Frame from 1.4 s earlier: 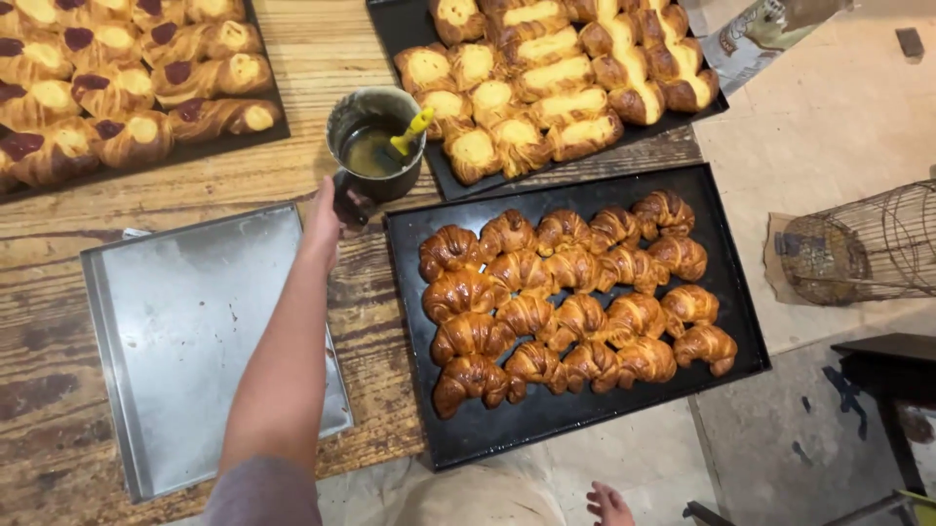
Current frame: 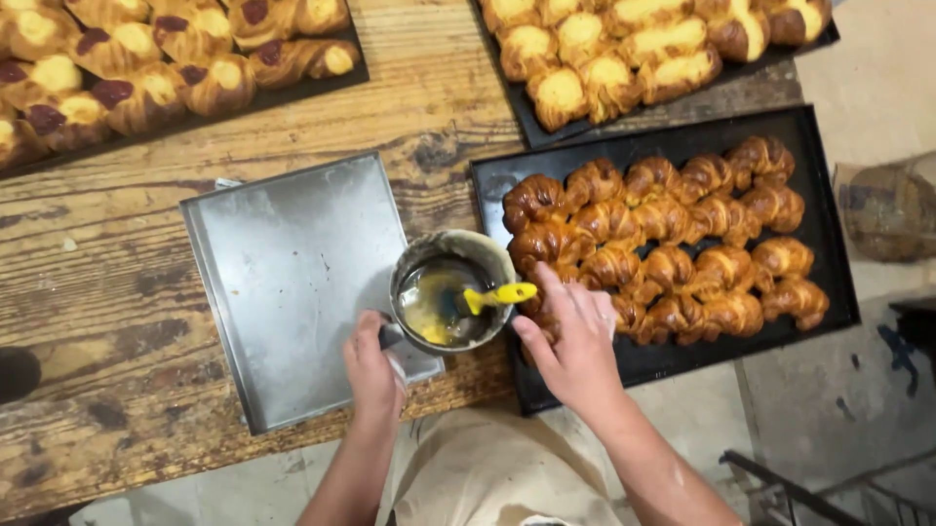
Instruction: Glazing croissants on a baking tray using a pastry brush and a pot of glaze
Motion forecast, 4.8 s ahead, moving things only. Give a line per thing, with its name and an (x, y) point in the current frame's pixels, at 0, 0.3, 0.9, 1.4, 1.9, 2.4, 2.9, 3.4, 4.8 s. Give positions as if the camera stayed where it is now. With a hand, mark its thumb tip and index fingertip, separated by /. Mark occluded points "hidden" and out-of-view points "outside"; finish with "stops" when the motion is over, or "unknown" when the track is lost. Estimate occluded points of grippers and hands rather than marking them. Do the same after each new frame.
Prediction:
metal glaze pot with handle: (450, 292) (467, 332) (491, 357) (498, 349) (509, 354) (495, 336) (494, 337) (504, 327) (491, 319)
yellow pastry brush with blue bristles: (490, 298) (485, 345) (539, 369) (663, 339) (668, 285) (617, 302) (652, 284) (670, 237) (608, 253)
left hand: (373, 314)/(390, 326) (390, 356)/(402, 375) (417, 362)/(422, 387) (430, 363)/(437, 384) (438, 358)/(443, 384) (425, 353)/(443, 375) (424, 357)/(444, 381) (436, 346)/(455, 368) (422, 346)/(439, 365)
right hand: (521, 321)/(546, 265) (487, 354)/(489, 332) (547, 409)/(543, 377) (718, 370)/(690, 349) (695, 294)/(682, 287) (629, 308)/(631, 311) (663, 304)/(655, 300) (677, 254)/(668, 259) (618, 262)/(618, 262)

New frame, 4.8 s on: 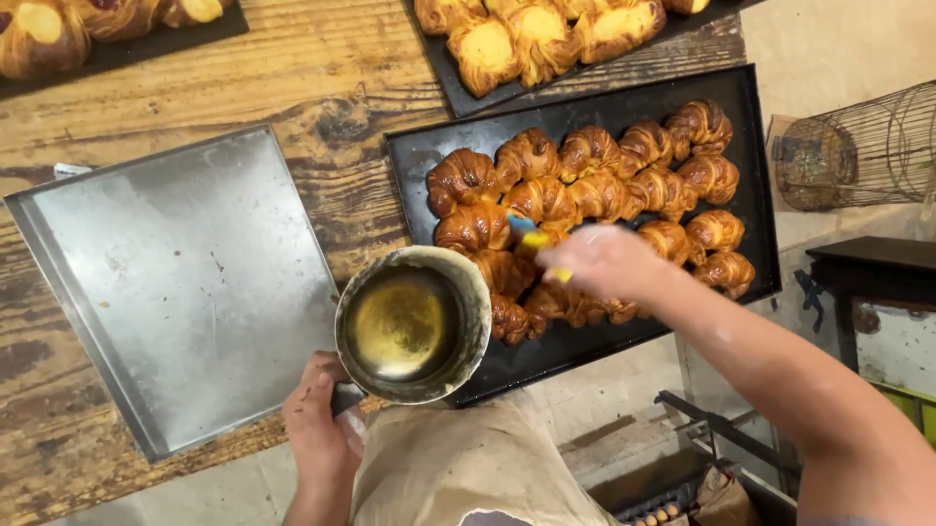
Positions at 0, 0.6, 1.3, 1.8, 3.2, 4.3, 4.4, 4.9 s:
metal glaze pot with handle: (412, 324) (461, 276) (460, 253) (427, 286) (411, 311) (538, 307) (543, 289) (597, 250)
yellow pastry brush with blue bristles: (538, 244) (555, 283) (605, 170) (572, 151) (596, 155) (660, 182) (722, 180) (664, 229)
left hand: (326, 372)/(350, 388) (375, 312)/(389, 339) (377, 295)/(396, 316) (342, 330)/(360, 346) (321, 356)/(343, 375) (481, 366)/(506, 368) (489, 349)/(511, 357) (535, 296)/(546, 316)
right hand: (550, 254)/(549, 254) (612, 302)/(590, 282) (675, 164)/(648, 163) (579, 159)/(574, 161) (627, 133)/(619, 138) (671, 191)/(661, 191) (748, 181)/(716, 183) (696, 211)/(664, 210)

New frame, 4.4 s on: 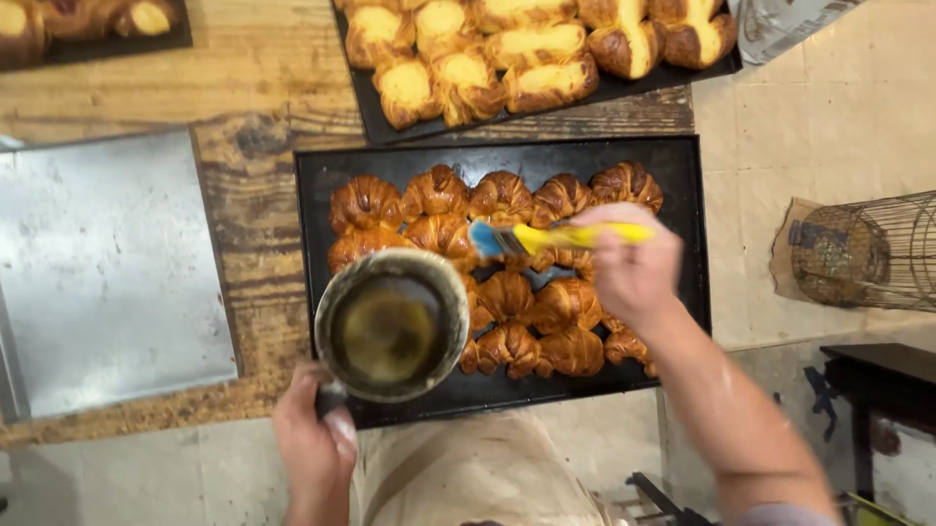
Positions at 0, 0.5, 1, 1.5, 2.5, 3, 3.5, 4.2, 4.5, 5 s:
metal glaze pot with handle: (390, 324) (450, 293) (431, 293) (417, 313) (402, 337) (394, 342) (391, 348) (395, 354) (410, 352) (425, 348)
yellow pastry brush with blue bristles: (556, 237) (489, 278) (591, 182) (559, 201) (514, 216) (517, 267) (540, 287) (571, 241) (555, 379) (536, 332)
left hand: (312, 376)/(332, 388) (371, 329)/(377, 351) (353, 337)/(366, 355) (334, 356)/(347, 378) (319, 382)/(340, 398) (306, 388)/(327, 398) (303, 393)/(323, 407) (312, 403)/(333, 416) (331, 402)/(343, 420) (341, 382)/(351, 405)
right hand: (574, 241)/(557, 240) (515, 264)/(500, 260) (655, 158)/(624, 166) (600, 171)/(584, 173) (521, 237)/(522, 242) (519, 289)/(523, 282) (540, 295)/(547, 288) (587, 259)/(577, 250) (622, 384)/(591, 361) (588, 331)/(561, 320)

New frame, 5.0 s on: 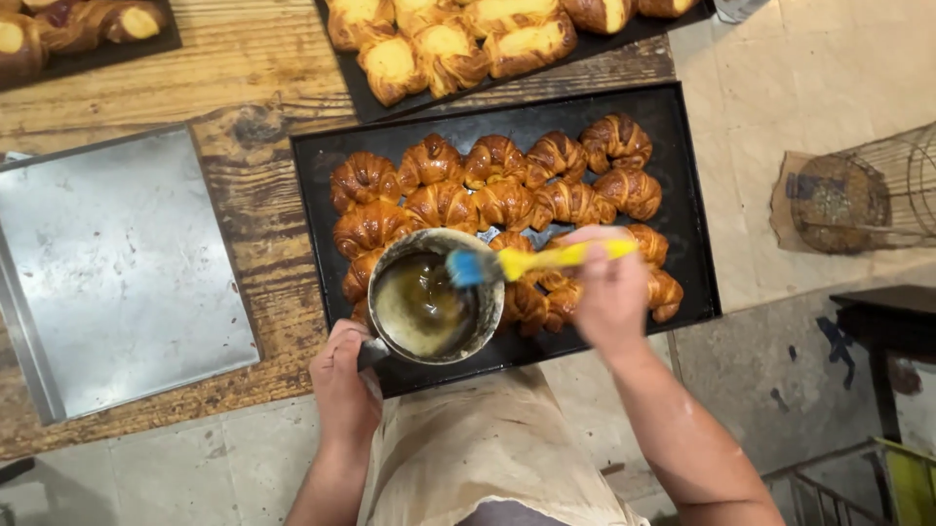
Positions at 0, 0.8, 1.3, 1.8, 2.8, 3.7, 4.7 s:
metal glaze pot with handle: (434, 297) (394, 292) (382, 295) (371, 310) (386, 304) (381, 326) (324, 342)
yellow pastry brush with blue bristles: (538, 260) (580, 247) (528, 270) (481, 317) (514, 322) (539, 326) (467, 323)
left hand: (357, 335)/(369, 354) (314, 337)/(326, 356) (301, 345)/(316, 361) (295, 363)/(305, 383) (308, 347)/(317, 365) (292, 350)/(306, 368) (230, 385)/(245, 411)
right hand: (588, 249)/(561, 248) (608, 258)/(597, 253) (542, 280)/(542, 272) (479, 315)/(488, 307) (553, 349)/(537, 314) (612, 340)/(580, 317) (469, 331)/(478, 318)

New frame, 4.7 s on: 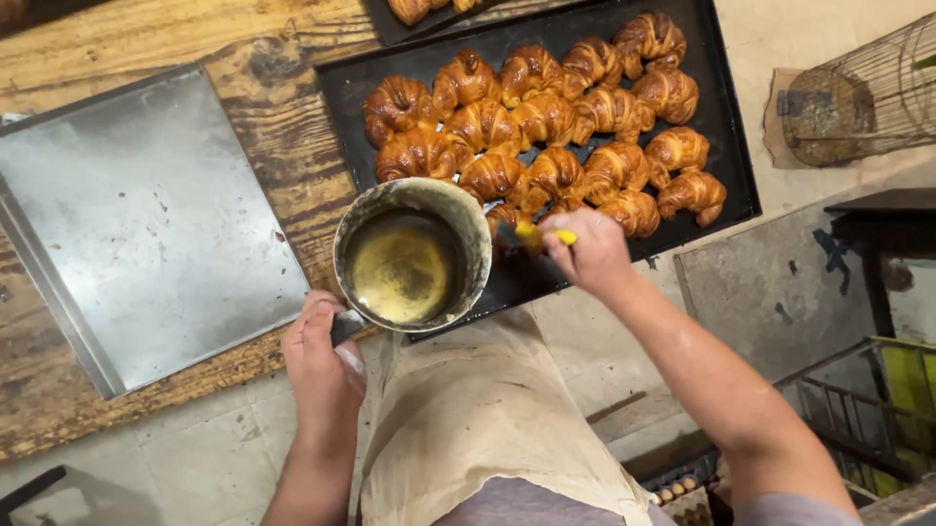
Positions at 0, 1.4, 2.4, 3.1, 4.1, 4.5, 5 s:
metal glaze pot with handle: (412, 256) (386, 275) (581, 262) (520, 243) (481, 229) (482, 232) (500, 228)
yellow pastry brush with blue bristles: (534, 235) (490, 284) (661, 244) (665, 218) (593, 221) (662, 198) (701, 211)
left hand: (328, 307)/(346, 331) (305, 339)/(331, 350) (513, 303)/(532, 320) (450, 282)/(468, 302) (396, 257)/(417, 285) (393, 259)/(414, 283) (419, 249)/(434, 270)
right hand: (538, 242)/(543, 230) (505, 298)/(506, 291) (680, 235)/(671, 230) (739, 218)/(708, 214) (598, 242)/(602, 232) (661, 212)/(668, 204) (702, 226)/(697, 221)

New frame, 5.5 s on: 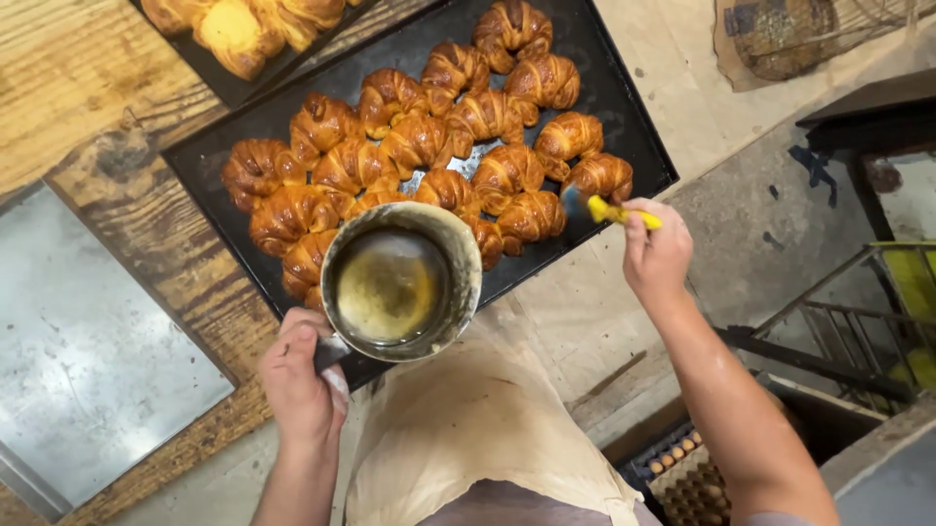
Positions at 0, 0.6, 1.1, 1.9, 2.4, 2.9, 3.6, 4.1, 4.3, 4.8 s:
metal glaze pot with handle: (399, 282) (462, 258) (448, 260) (422, 264) (409, 262) (414, 261) (465, 241) (455, 248) (451, 251) (442, 259)
yellow pastry brush with blue bristles: (608, 212) (515, 249) (591, 175) (507, 194) (504, 208) (519, 220) (520, 228) (613, 218) (608, 226) (554, 235)
left hand: (307, 327)/(332, 344) (384, 292)/(402, 310) (372, 298)/(391, 317) (348, 313)/(368, 333) (336, 317)/(350, 333) (339, 310)/(356, 326) (389, 276)/(404, 299) (380, 283)/(396, 301) (375, 288)/(392, 303) (366, 299)/(384, 317)
right hand: (638, 219)/(627, 212) (540, 243)/(533, 239) (661, 166)/(629, 162) (511, 212)/(517, 198) (523, 218)/(522, 214) (549, 235)/(542, 223) (558, 214)/(541, 211) (675, 212)/(649, 215) (669, 224)/(645, 222) (580, 225)/(576, 220)

